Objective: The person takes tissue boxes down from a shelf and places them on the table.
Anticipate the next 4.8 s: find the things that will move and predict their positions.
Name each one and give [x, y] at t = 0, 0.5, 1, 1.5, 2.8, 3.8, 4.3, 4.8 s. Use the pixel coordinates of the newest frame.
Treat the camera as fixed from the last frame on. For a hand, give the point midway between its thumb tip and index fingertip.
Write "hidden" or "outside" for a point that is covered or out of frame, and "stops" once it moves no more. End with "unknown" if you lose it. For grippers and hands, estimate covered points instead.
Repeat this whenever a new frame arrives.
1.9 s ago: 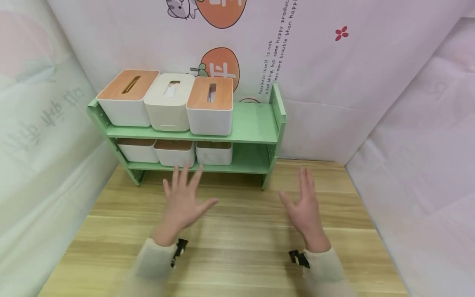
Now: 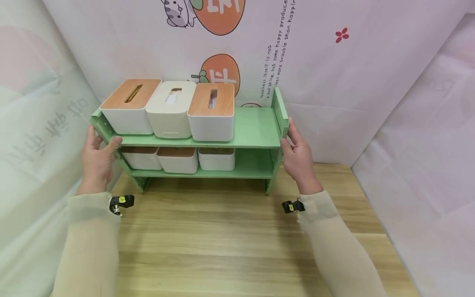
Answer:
green two-tier shelf: [197, 144] [199, 144] [206, 145] [217, 145] [232, 146] stops
white tissue box with wooden lid: [212, 111] [212, 111] [212, 111] [212, 111] [212, 111] [212, 111] [249, 122] [250, 126]
left hand: [111, 127] [114, 127] [123, 126] [134, 126] [143, 112] stops
right hand: [290, 127] [292, 127] [301, 128] [313, 129] [328, 122] [303, 112] [260, 119] [265, 123]

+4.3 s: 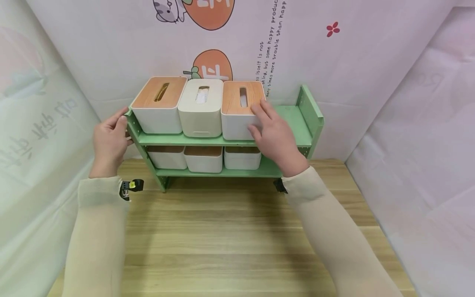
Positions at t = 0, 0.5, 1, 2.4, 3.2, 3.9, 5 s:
white tissue box with wooden lid: [244, 110] [246, 114] [250, 118] [256, 124] [261, 129] [267, 138] [269, 173]
right hand: [255, 114] [260, 118] [266, 121] [281, 125] [284, 125] [287, 133] [290, 171]

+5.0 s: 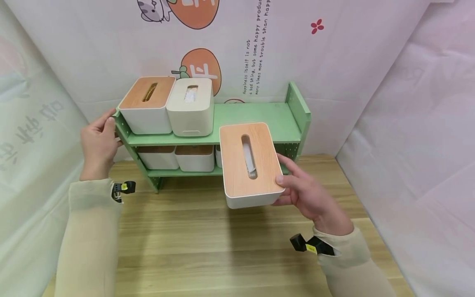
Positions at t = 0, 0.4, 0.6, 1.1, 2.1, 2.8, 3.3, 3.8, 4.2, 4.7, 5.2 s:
white tissue box with wooden lid: [251, 165] [250, 175] [250, 180] [250, 191] [252, 208] [251, 206] [258, 207] [257, 207] [258, 207] [270, 209] [275, 209]
right hand: [279, 166] [276, 176] [276, 181] [274, 192] [271, 206] [271, 207] [279, 210] [269, 207] [253, 227] [264, 231] [264, 226]

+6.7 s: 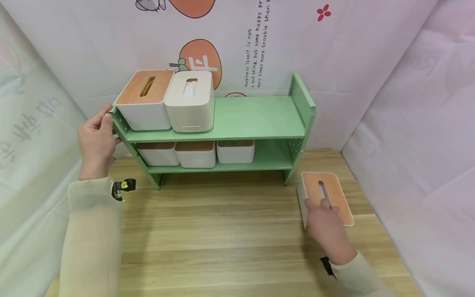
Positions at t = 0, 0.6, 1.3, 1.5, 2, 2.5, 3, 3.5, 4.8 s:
white tissue box with wooden lid: [324, 202] [341, 196] [355, 192] [356, 192] stops
right hand: [316, 217] [332, 207] [347, 205] [349, 204] [350, 204] [350, 205] [353, 205] [354, 205] [236, 136]

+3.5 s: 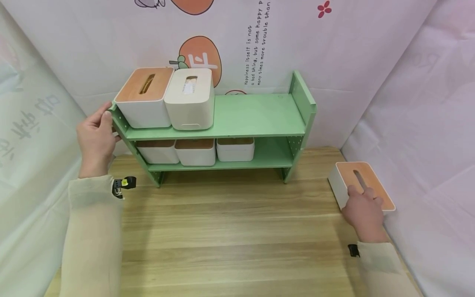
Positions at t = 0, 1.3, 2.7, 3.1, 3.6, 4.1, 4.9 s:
cream tissue box: [190, 99] [190, 99] [198, 104] [216, 106] [222, 106] [225, 106] [244, 107]
right hand: [354, 202] [236, 133] [206, 112] [219, 116] [226, 116] [223, 116] [246, 117]

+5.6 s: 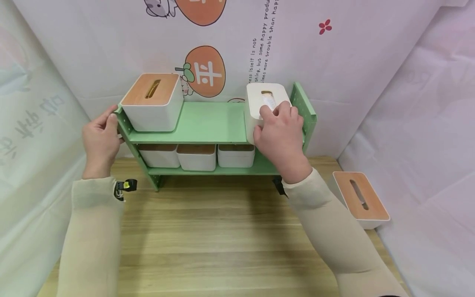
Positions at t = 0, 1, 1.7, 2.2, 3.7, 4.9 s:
cream tissue box: [268, 114] [272, 122] [272, 122] [274, 125] [269, 163] [237, 214]
right hand: [268, 123] [277, 130] [300, 125] [301, 128] [293, 176] [259, 221]

